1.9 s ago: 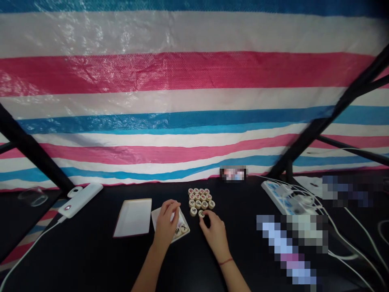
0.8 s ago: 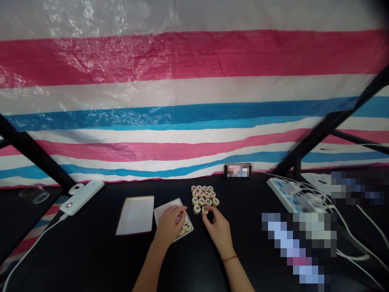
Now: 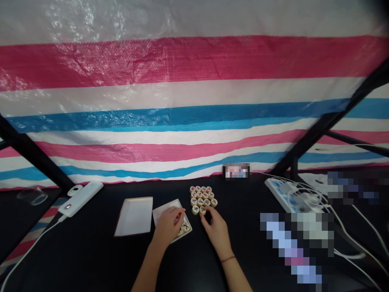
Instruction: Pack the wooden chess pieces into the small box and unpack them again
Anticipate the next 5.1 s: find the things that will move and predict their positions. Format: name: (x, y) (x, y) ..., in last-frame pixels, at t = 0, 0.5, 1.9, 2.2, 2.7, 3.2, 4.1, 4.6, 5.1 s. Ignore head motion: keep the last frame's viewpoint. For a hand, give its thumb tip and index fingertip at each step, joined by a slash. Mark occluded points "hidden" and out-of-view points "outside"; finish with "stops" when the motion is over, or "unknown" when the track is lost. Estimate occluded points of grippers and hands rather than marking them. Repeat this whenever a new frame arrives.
round wooden chess piece: hidden (179, 231) (197, 214) (212, 212) (210, 212) hidden hidden hidden hidden
round wooden chess piece: hidden hidden (179, 221) (179, 223) (179, 225) (210, 209) stops
left hand: (183, 213)/(187, 211) (183, 237)/(184, 227) (181, 223)/(182, 218) (170, 216)/(175, 214) (181, 227)/(184, 213) (184, 229)/(188, 215) (184, 230)/(186, 221) (183, 229)/(187, 221) (186, 229)/(189, 222)
right hand: (203, 213)/(203, 208) (188, 228)/(186, 220) (199, 219)/(198, 211) (211, 213)/(213, 209) (193, 228)/(192, 225) (208, 214)/(209, 209) (210, 214)/(211, 212) (198, 227)/(194, 224) (189, 232)/(185, 223)

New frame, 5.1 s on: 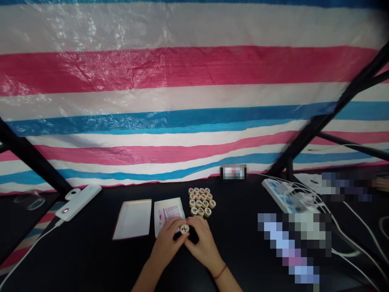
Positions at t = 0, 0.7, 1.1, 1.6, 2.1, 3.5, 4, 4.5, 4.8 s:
folded red-lined chessboard sheet: (169, 214) (169, 214) (169, 214) (169, 214) (169, 214) (169, 215) (205, 242) (208, 240) (209, 238)
round wooden chess piece: (185, 230) (217, 214) (215, 213) hidden hidden hidden hidden hidden hidden
round wooden chess piece: hidden (181, 225) (184, 229) (216, 213) stops
left hand: (184, 231)/(188, 224) (183, 227)/(183, 218) (186, 230)/(188, 218) (185, 228)/(185, 216) (181, 226)/(180, 220) (156, 212)/(159, 209) (166, 217)/(169, 213) (165, 229)/(163, 218) (165, 225)/(161, 221)
right hand: (188, 234)/(184, 225) (216, 217)/(217, 213) (198, 225)/(199, 220) (213, 214)/(215, 211) (215, 216)/(217, 212) (164, 216)/(166, 213) (201, 240)/(198, 229) (210, 244)/(205, 232) (211, 239)/(204, 225)

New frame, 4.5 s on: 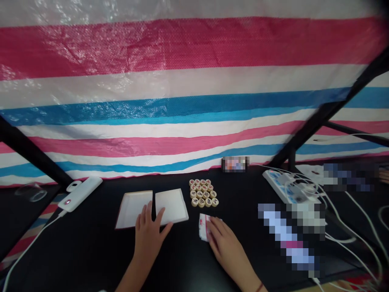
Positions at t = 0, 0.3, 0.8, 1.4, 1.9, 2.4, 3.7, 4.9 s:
red-edged box lid: (134, 209) (136, 207) (141, 200) stops
folded red-lined chessboard sheet: (208, 229) (209, 227) (214, 227) (214, 227) (214, 227) (214, 227) (213, 226) (171, 215)
left hand: (166, 219)/(164, 208) (166, 215)/(162, 211) (168, 212)/(168, 210) (172, 217)/(171, 224) (171, 217)/(171, 224) (171, 217)/(171, 225) (175, 222)/(176, 224) (158, 205)/(162, 198)
right hand: (211, 233)/(206, 222) (212, 228)/(204, 215) (174, 221)/(172, 222) (175, 220)/(174, 223) (175, 220)/(175, 223) (176, 219)/(175, 224) (216, 230)/(210, 222) (166, 225)/(168, 212)

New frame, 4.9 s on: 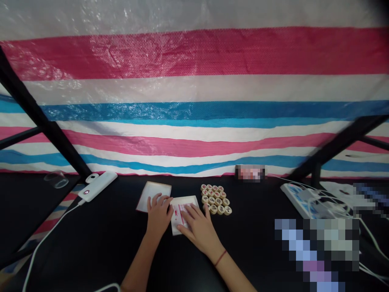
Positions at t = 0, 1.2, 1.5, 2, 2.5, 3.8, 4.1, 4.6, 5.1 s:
small white box tray: (185, 215) (190, 224) stops
folded red-lined chessboard sheet: (184, 217) (189, 223) stops
round wooden chess piece: (204, 187) (203, 185) (201, 184) (182, 198) (176, 208) hidden hidden hidden hidden
round wooden chess piece: hidden hidden hidden (186, 199) (182, 205) (176, 209) (175, 210) hidden hidden
round wooden chess piece: hidden hidden hidden hidden hidden hidden hidden (185, 201) (183, 212)
left hand: (169, 205)/(173, 199) (170, 207)/(174, 201) (170, 207)/(174, 201) (173, 211)/(174, 200) (176, 211)/(177, 202) (173, 210)/(178, 205) (173, 212)/(178, 206) (181, 206)/(183, 199) (182, 212)/(185, 210)
right hand: (177, 227)/(179, 213) (201, 185)/(199, 182) (201, 186)/(200, 185) (184, 197)/(181, 192) (183, 208)/(176, 206) (205, 186)/(207, 185) (207, 185)/(206, 182) (181, 204)/(180, 197) (194, 202)/(193, 200)

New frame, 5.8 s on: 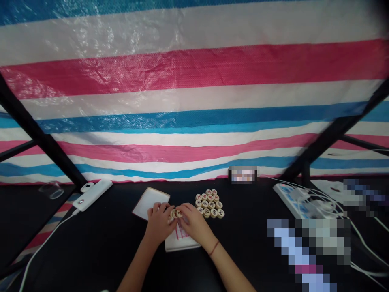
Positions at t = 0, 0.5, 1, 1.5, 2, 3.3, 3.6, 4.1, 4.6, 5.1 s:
round wooden chess piece: hidden hidden hidden hidden (194, 194) (183, 215) (183, 215) (185, 214) hidden hidden
round wooden chess piece: hidden hidden hidden hidden hidden (216, 193) (216, 193) (208, 195) (200, 198) (186, 213)
round wooden chess piece: hidden hidden hidden hidden hidden hidden hidden hidden (206, 200) (195, 210)
left hand: (174, 217)/(175, 208) (171, 219)/(174, 209) (176, 215)/(179, 208) (176, 217)/(179, 209) (182, 210)/(181, 194) (181, 220)/(184, 210) (183, 220)/(186, 208) (183, 217)/(187, 209) (189, 217)/(188, 200) (183, 215)/(187, 210)
right hand: (183, 218)/(175, 212) (179, 217)/(178, 216) (204, 189)/(204, 187) (203, 188)/(205, 185) (192, 190)/(193, 183) (188, 220)/(180, 215) (198, 206)/(194, 201) (211, 190)/(212, 188) (198, 198)/(197, 193) (195, 210)/(194, 207)

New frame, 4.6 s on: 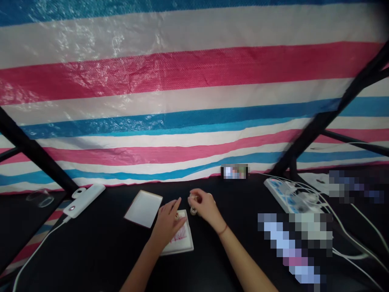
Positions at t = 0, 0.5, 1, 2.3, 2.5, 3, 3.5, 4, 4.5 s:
round wooden chess piece: (193, 197) (179, 213) (182, 219) (182, 215) (182, 214) (179, 215) (179, 215) hidden hidden
round wooden chess piece: (198, 199) (188, 209) (194, 210) hidden hidden hidden hidden hidden hidden
round wooden chess piece: hidden (192, 196) (192, 196) hidden hidden (189, 190) (180, 199) (166, 212) (155, 222)
round wooden chess piece: hidden hidden hidden hidden hidden hidden hidden (172, 208) (183, 207)
left hand: (182, 217)/(181, 200) (176, 215)/(180, 210) (183, 220)/(184, 221) (183, 218)/(184, 207) (183, 217)/(185, 207) (163, 214)/(166, 206) (160, 214)/(163, 210) (165, 217)/(166, 204) (157, 224)/(155, 220)
right hand: (191, 198)/(190, 193) (188, 209)/(187, 207) (194, 208)/(193, 205) (190, 195)/(189, 190) (188, 195)/(190, 192) (188, 192)/(188, 189) (192, 194)/(191, 192) (164, 209)/(165, 206) (183, 204)/(181, 201)

